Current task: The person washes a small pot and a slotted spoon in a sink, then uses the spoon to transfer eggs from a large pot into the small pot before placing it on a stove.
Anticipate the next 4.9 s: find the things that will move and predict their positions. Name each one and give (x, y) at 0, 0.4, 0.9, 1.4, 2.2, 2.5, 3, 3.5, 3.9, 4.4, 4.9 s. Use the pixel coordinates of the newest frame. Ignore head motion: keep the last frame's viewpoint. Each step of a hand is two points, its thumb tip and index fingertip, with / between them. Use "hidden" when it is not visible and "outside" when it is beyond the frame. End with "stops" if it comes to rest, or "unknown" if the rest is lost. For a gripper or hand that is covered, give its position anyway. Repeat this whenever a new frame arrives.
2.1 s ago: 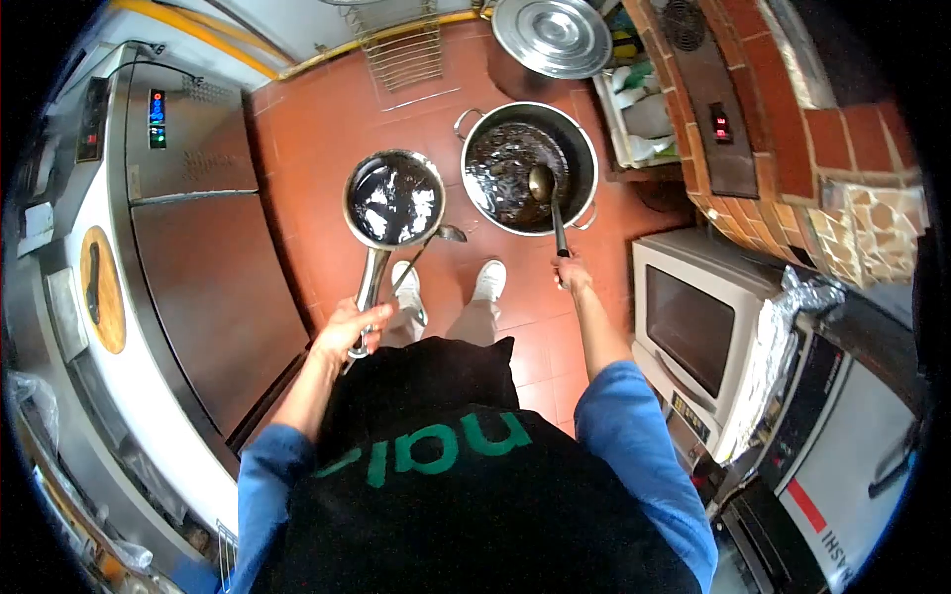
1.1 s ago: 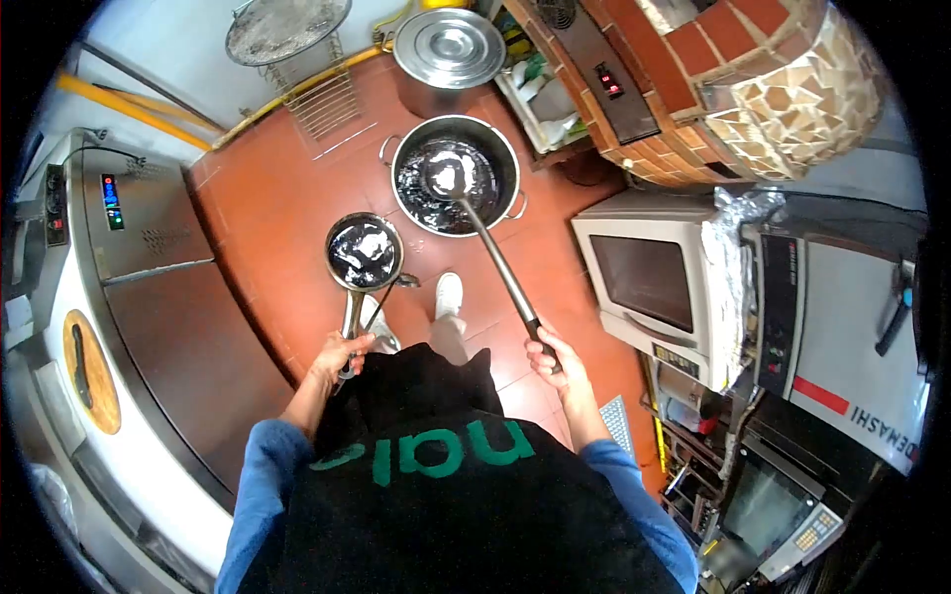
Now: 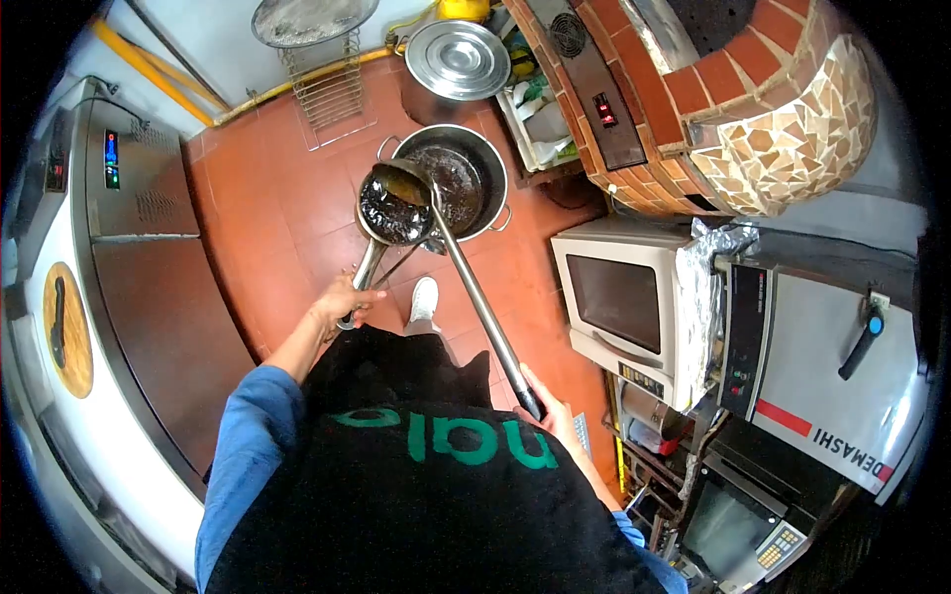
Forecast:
small steel saucepan: (394, 212) (378, 215) (435, 252) (625, 421) (624, 554) (626, 573) (654, 569) (687, 540) (702, 523) stops
large black-handled ladle: (452, 249) (519, 219) (491, 222) hidden hidden hidden hidden hidden hidden hidden hidden
small thin steel ladle: (403, 260) (402, 261) (403, 303) (599, 472) (619, 566) (612, 584) (612, 588) (636, 590) (661, 578) (683, 563) (691, 556)
left hand: (385, 296)/(369, 295) (364, 314)/(353, 309) (335, 348)/(337, 323) (577, 477)/(581, 475) (630, 556)/(623, 552) (634, 574)/(627, 573) (652, 575)/(648, 574) (674, 560)/(674, 557) (689, 546)/(688, 543) (693, 539)/(690, 539) (700, 535)/(692, 540)
right hand: (515, 411)/(524, 366) (525, 303)/(527, 279) (441, 280)/(439, 279) (475, 509)/(470, 504) (624, 561)/(626, 554) (612, 584)/(614, 581) (614, 588)/(614, 585) (634, 590)/(631, 585) (654, 585)/(651, 579) (674, 573)/(670, 568) (680, 564)/(675, 563)

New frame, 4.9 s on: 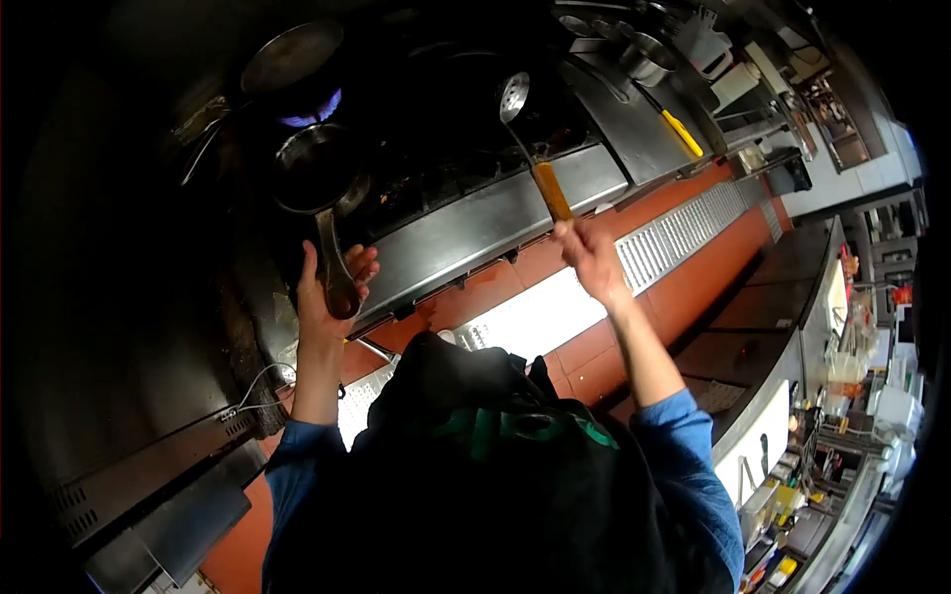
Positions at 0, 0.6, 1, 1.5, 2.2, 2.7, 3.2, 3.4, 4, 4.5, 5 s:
small thin steel ladle: (528, 154) (535, 97) (529, 87) (529, 86) hidden hidden hidden hidden hidden hidden hidden
brown egg: hidden hidden hidden hidden hidden (797, 424) (797, 424) (797, 424) hidden hidden (841, 324)
brown egg: hidden hidden hidden hidden hidden (794, 420) (794, 420) (794, 420) hidden hidden (843, 328)
left hand: (305, 241)/(357, 250) (372, 324)/(397, 335) (410, 349)/(425, 353) (381, 324)/(397, 319) (399, 312)/(412, 317) (576, 283)/(579, 296) (666, 273)/(665, 280) (679, 261)/(678, 265) (737, 254)/(734, 256) (741, 245)/(739, 247) (835, 308)/(829, 324)
right hand: (556, 226)/(555, 245) (554, 141)/(564, 151) (550, 114)/(553, 107) (563, 116)/(567, 108) (620, 335)/(618, 325) (688, 366)/(676, 369) (778, 384)/(772, 386) (787, 415)/(786, 422) (790, 420)/(796, 430) (793, 422)/(796, 427) (836, 325)/(841, 326)

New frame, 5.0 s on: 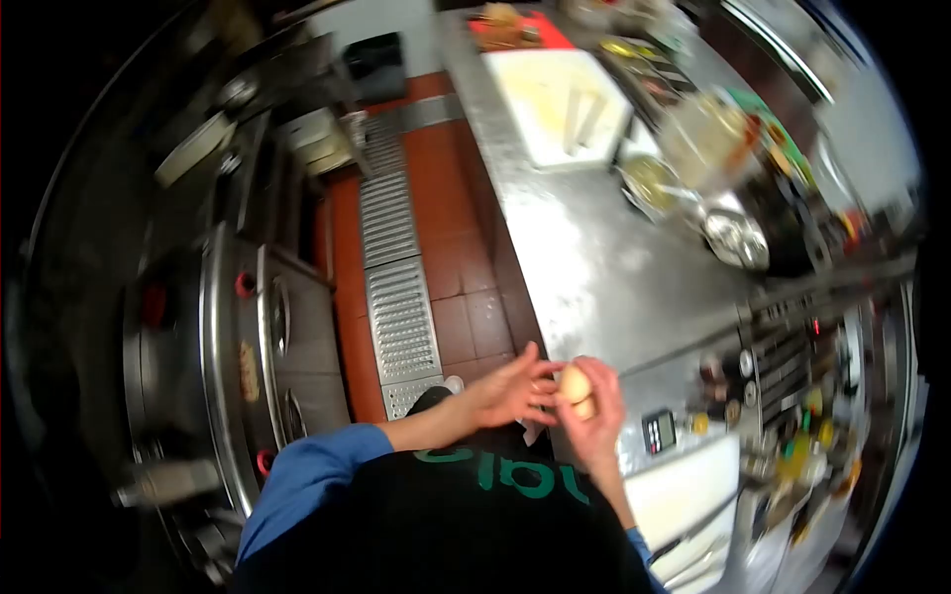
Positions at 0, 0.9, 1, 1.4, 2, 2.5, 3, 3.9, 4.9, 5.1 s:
brown egg: (574, 385) (276, 337) (269, 332) (250, 295) (329, 395) (763, 274) outside (810, 42) outside outside
brown egg: (584, 405) (294, 344) (288, 341) (257, 318) (367, 404) (778, 262) outside (798, 33) outside outside
steel slotted spoon: (732, 244) (732, 244) (732, 244) (732, 244) (732, 244) (732, 244) (732, 244) (732, 244) (800, 77) (812, 94)
left hand: (529, 346)/(563, 372) (267, 329)/(289, 327) (260, 325)/(282, 325) (241, 295)/(257, 286) (320, 410)/(323, 383) (764, 302)/(724, 273) (754, 2)/(745, 8) (812, 43)/(812, 55) outside/(741, 1) outside
right hand: (567, 398)/(586, 366) (381, 348)/(387, 336) (418, 377)/(416, 374) unknown

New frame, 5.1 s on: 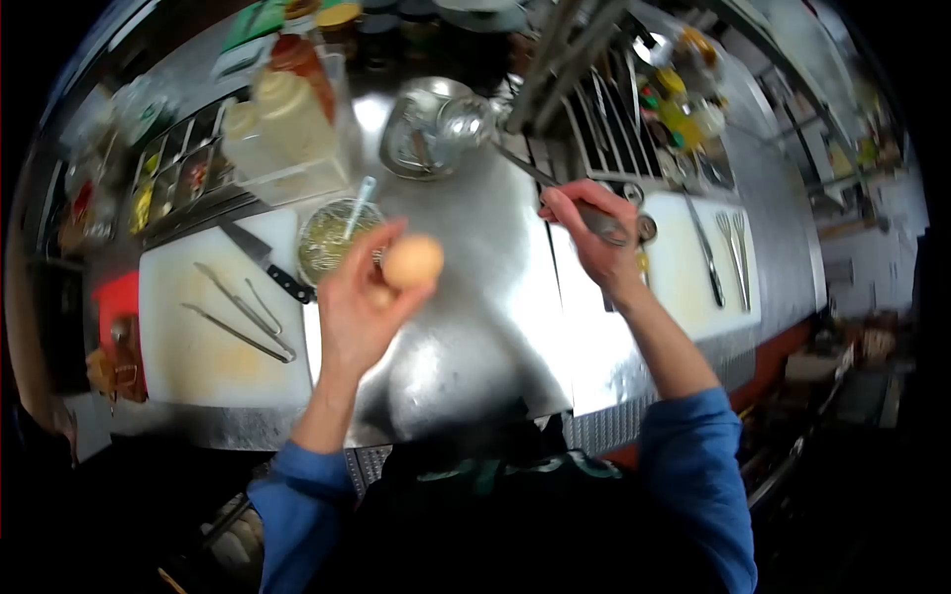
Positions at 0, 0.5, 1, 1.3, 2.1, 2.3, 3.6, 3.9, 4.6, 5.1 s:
brown egg: (412, 263) (741, 401) (816, 491) (823, 488) (785, 544) (784, 541) hidden hidden hidden hidden
brown egg: (382, 296) hidden hidden hidden (794, 422) (796, 427) (786, 546) hidden hidden hidden
steel slotted spoon: (520, 163) (803, 474) (830, 512) (834, 501) (796, 544) (796, 541) (809, 545) (807, 544) (804, 529) (810, 532)
left hand: (428, 279)/(403, 227) (732, 404)/(750, 395) (786, 456)/(802, 447) (791, 417)/(794, 409) (796, 422)/(793, 426) (799, 427)/(795, 430) (786, 543)/(788, 547) (782, 541)/(782, 548) (788, 431)/(787, 430) (759, 457)/(752, 460)
right hand: (551, 196)/(548, 201) (777, 482)/(775, 477) (812, 510)/(806, 512) (825, 531)/(820, 528) (785, 561)/(783, 559) (783, 556)/(781, 554) (794, 560)/(793, 558) (793, 560)/(792, 558) (789, 536)/(786, 538) (780, 537)/(779, 540)

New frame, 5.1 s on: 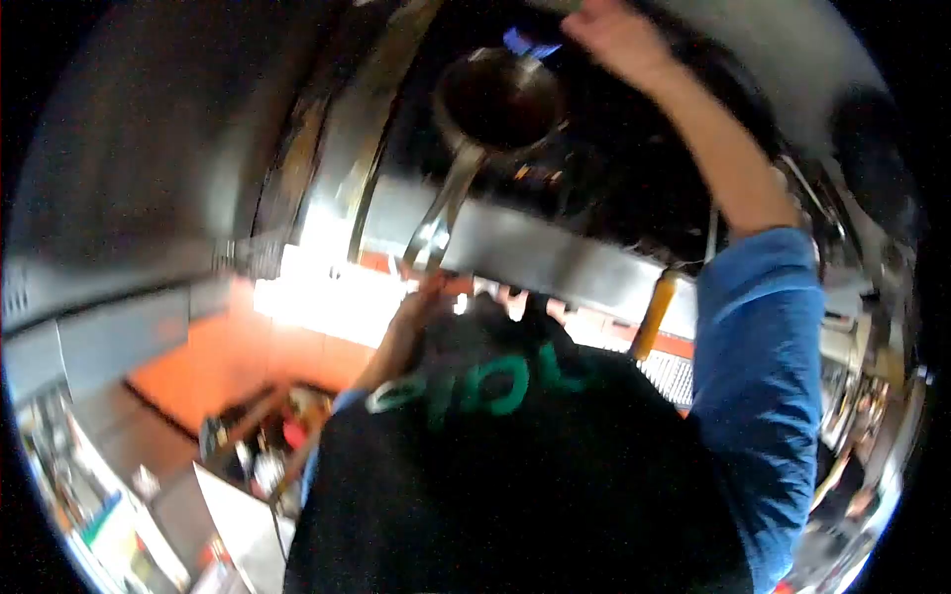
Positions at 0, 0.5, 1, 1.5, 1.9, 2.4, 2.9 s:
steel slotted spoon: (651, 16) (795, 120) (698, 537) (669, 577) outside (704, 590) outside
left hand: (433, 277)/(448, 277) (442, 258)/(448, 264) (497, 273)/(491, 276) (622, 424)/(615, 420) (653, 415)/(647, 410) (719, 435)/(713, 431) (733, 412)/(727, 409)
right hand: (577, 31)/(581, 21) (796, 174)/(779, 161) (681, 553)/(676, 547) (656, 587)/(657, 580) (666, 586)/(663, 589) (704, 583)/(702, 584) (687, 586)/(687, 587)

